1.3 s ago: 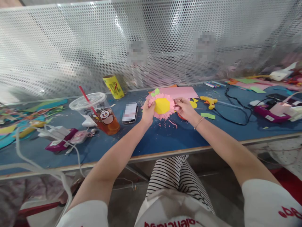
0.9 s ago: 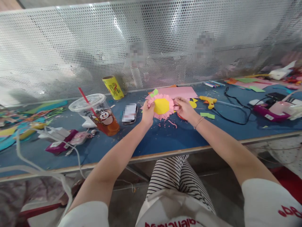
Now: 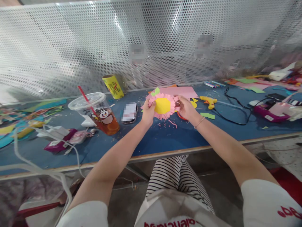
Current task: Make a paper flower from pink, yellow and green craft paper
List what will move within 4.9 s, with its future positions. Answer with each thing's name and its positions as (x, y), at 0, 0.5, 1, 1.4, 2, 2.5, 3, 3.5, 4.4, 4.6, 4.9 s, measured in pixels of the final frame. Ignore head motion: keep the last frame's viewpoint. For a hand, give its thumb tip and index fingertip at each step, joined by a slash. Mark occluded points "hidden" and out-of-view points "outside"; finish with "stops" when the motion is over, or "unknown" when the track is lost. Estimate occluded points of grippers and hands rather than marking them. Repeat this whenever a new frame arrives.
pink paper flower with yellow center and green leaves: (163, 105) (163, 106) (162, 105) (165, 101) (164, 103) (164, 102) (163, 101) (159, 99) (164, 102) stops
right hand: (178, 96)/(176, 96) (180, 94)/(175, 98) (174, 102)/(172, 99) (178, 103)/(174, 100) (175, 109)/(169, 107) (175, 110)/(168, 109) (174, 112)/(166, 111) (179, 105)/(170, 99) (173, 103)/(175, 103) stops

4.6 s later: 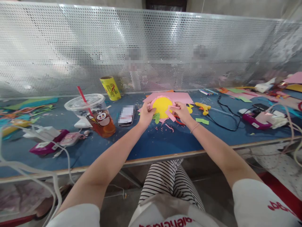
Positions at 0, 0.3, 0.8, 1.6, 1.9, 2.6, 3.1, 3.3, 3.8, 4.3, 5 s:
pink paper flower with yellow center and green leaves: (162, 107) (163, 108) (162, 111) (160, 109) (160, 109) (171, 114) (171, 109) (165, 107) (156, 111) (158, 116) (165, 102)
left hand: (156, 110)/(153, 102) (157, 110)/(153, 103) (158, 110)/(156, 105) (155, 110)/(152, 103) (155, 110)/(153, 104) (160, 112)/(156, 106) (164, 114)/(160, 110) (159, 109)/(154, 106) (151, 103)/(147, 100) (155, 105)/(151, 103) (163, 111)/(162, 109)
right hand: (170, 108)/(172, 108) (170, 108)/(172, 108) (172, 110)/(170, 110) (176, 105)/(175, 104) (174, 105)/(172, 105) (175, 106)/(176, 100) (178, 104)/(181, 100) (173, 109)/(177, 102) (172, 107)/(172, 105) (166, 116)/(169, 115) (170, 107)/(172, 107)

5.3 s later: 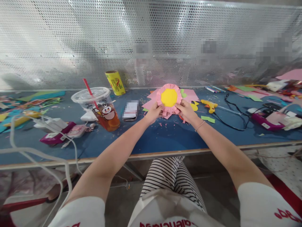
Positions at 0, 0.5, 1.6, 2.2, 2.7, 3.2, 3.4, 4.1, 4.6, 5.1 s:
pink paper flower with yellow center and green leaves: (169, 98) (169, 97) (167, 98) (171, 99) (171, 106) (166, 99) (167, 98) (173, 101) (171, 104) (169, 105)
left hand: (166, 104)/(165, 104) (165, 105)/(163, 105) (166, 104)/(165, 106) (163, 102)/(160, 105) (166, 110)/(161, 105) (164, 107)/(160, 103) (166, 108)/(162, 103) (156, 100)/(155, 102) (151, 97)/(149, 104) (152, 101)/(151, 102)
right hand: (174, 104)/(178, 104) (174, 104)/(178, 104) (172, 109)/(173, 104) (180, 105)/(182, 105) (182, 101)/(182, 96) (186, 97)/(185, 95) (178, 103)/(180, 99) (178, 103)/(180, 102) (176, 106)/(179, 104) unknown

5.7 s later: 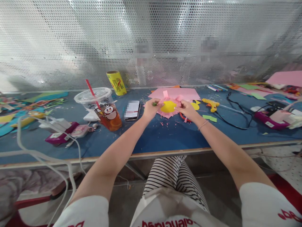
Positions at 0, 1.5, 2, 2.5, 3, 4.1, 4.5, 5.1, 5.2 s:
pink paper flower with yellow center and green leaves: (168, 107) (164, 101) (168, 105) (172, 108) (172, 111) (171, 111) stops
left hand: (163, 105)/(162, 103) (166, 108)/(167, 109) (168, 107)/(168, 108) (167, 106)/(163, 103) (168, 108)/(166, 102) (168, 107)/(166, 104) (167, 107)/(163, 105) stops
right hand: (174, 108)/(175, 106) (172, 111)/(168, 107) (173, 109)/(170, 102) (178, 103)/(178, 95) (175, 105)/(178, 104) (175, 104)/(181, 105) (178, 100)/(179, 102) stops

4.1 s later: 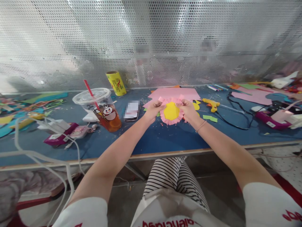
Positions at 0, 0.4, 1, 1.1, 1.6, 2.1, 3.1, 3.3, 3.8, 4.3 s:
pink paper flower with yellow center and green leaves: (171, 111) (170, 112) (170, 112) (169, 112) (169, 116) (166, 123) stops
red-handled scissors: (185, 119) (185, 119) (185, 119) (185, 119) (185, 119) (185, 119) (193, 102) (186, 102) stops
cut pink paper sheet: (157, 101) (157, 101) (157, 101) (157, 101) (157, 101) (157, 101) (163, 104) (163, 103) (161, 103) (159, 102)
left hand: (168, 107)/(165, 104) (167, 107)/(163, 105) (166, 106)/(162, 106) (165, 106)/(161, 106) (166, 110)/(162, 109) (156, 113)/(154, 109) (157, 113)/(157, 111) (158, 111)/(158, 111) (157, 110)/(156, 112) (156, 110)/(154, 110)
right hand: (175, 104)/(181, 105) (178, 100)/(179, 103) (179, 102)/(181, 103) (178, 102)/(179, 102) (180, 102)/(181, 100) (189, 104)/(186, 103) (191, 107)/(192, 98) (186, 109)/(188, 101) (180, 109)/(186, 101) (182, 109)/(186, 100)

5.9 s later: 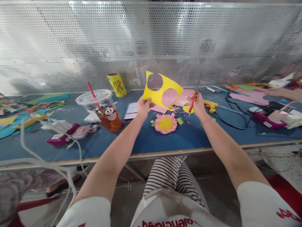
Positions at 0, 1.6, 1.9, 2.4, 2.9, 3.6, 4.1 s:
yellow paper sheet with round holes: (162, 90) (142, 85) (143, 85) (148, 85) (148, 85) (147, 85) (149, 86)
left hand: (152, 98)/(149, 97) (137, 89)/(137, 93) (137, 89)/(138, 94) (142, 90)/(141, 95) (141, 90)/(141, 94) (141, 90)/(140, 94) (143, 91)/(142, 96)

